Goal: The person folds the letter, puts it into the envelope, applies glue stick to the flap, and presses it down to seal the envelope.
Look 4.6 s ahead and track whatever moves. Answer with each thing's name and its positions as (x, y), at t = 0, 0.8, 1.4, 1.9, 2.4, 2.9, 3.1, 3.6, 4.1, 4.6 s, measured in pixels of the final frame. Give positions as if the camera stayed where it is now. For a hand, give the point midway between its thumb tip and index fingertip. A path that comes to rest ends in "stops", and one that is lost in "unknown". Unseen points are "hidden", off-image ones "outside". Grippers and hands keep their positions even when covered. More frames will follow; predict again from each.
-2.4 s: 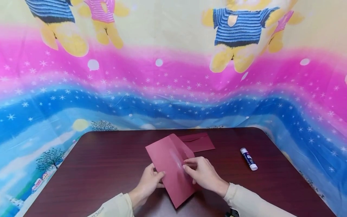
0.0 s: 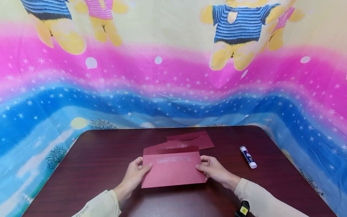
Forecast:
dark red envelope: (173, 167) (173, 175) stops
blue and white glue stick: (248, 157) (248, 157) (248, 157) (248, 157) (248, 157) (248, 157) (248, 157) (248, 155) (248, 155) (238, 154)
translucent glue stick cap: (243, 149) (243, 149) (243, 149) (243, 149) (243, 149) (243, 149) (243, 149) (243, 149) (242, 150) (232, 147)
left hand: (152, 164) (151, 175) (148, 177) (149, 177) (159, 175) (170, 177) (174, 178) (181, 184) (183, 188) (184, 186)
right hand: (197, 165) (199, 175) (199, 176) (200, 176) (209, 169) (227, 162) (232, 159) (245, 154) (251, 158) (240, 156)

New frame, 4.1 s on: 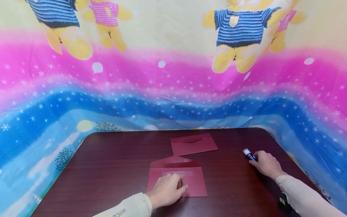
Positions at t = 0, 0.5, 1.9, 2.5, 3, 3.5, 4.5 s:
blue and white glue stick: (252, 157) (242, 156) (212, 171) (199, 180) (197, 183) (195, 181) (196, 178)
translucent glue stick cap: (246, 152) (235, 149) (203, 166) (190, 177) hidden hidden hidden
left hand: (187, 189) (188, 188) (185, 168) (196, 180) (194, 184) (192, 181) (192, 183)
right hand: (255, 160) (244, 158) (211, 173) (196, 183) (193, 189) (194, 188) (193, 182)

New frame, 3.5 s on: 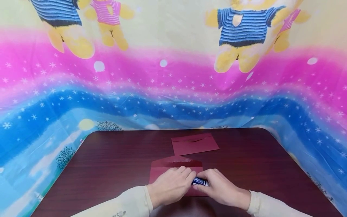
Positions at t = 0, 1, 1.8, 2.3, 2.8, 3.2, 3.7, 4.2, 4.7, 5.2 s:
blue and white glue stick: (197, 181) (198, 179) (198, 180) (201, 182) (201, 180) (211, 172) (211, 171) (208, 172) stops
translucent glue stick cap: hidden hidden (187, 179) (189, 182) (176, 172) (166, 164) (155, 156) (141, 148) (134, 149) (131, 150)
left hand: (194, 181) (194, 184) (198, 186) (195, 186) (194, 183) (179, 170) (163, 158) (147, 152) (136, 150) (134, 151)
right hand: (195, 188) (194, 182) (197, 185) (198, 188) (197, 184) (209, 176) (209, 175) (206, 176) stops

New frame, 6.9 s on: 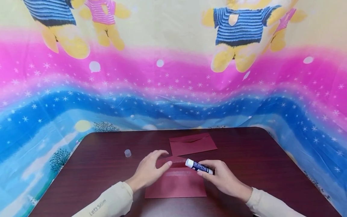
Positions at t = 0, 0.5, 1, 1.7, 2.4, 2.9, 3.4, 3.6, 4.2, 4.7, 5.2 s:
blue and white glue stick: (200, 167) (197, 167) (192, 167) (188, 164) (188, 163) (187, 163) (187, 163) (187, 163) (194, 164) (197, 161) (185, 159)
left hand: (171, 159) (182, 165) (189, 165) (184, 161) (184, 160) (184, 161) (184, 161) (184, 161) (184, 168) (160, 177) (157, 185)
right hand: (198, 171) (195, 170) (191, 171) (198, 169) (197, 168) (198, 171) (196, 171) (196, 170) (198, 163) (200, 160) (186, 157)

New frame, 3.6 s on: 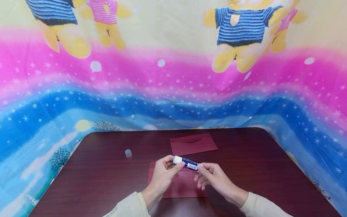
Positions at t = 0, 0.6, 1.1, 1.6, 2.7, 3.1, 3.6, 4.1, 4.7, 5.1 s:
blue and white glue stick: (188, 163) (195, 165) (198, 161) (186, 159) (164, 168) (169, 168) (179, 167) (192, 167) (194, 166) (183, 162)
left hand: (185, 161) (185, 168) (160, 177) (157, 185) stops
right hand: (197, 170) (199, 163) (201, 160) (187, 157) (164, 171) (169, 170) (178, 170) (191, 170) (193, 167) (181, 163)

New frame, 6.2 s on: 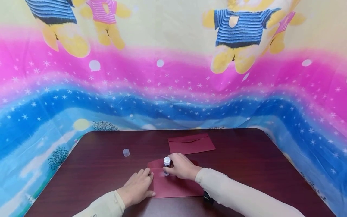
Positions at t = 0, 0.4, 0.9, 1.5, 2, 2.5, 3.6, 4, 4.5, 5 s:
blue and white glue stick: (166, 167) (174, 167) (187, 167) (194, 164) (199, 158) (191, 160) (180, 162) stops
left hand: (155, 185) (155, 185) (155, 185) (155, 186) (156, 180) (173, 165) (177, 157) stops
right hand: (167, 169) (175, 169) (186, 169) (193, 166) (200, 156) (193, 160) (189, 172) stops

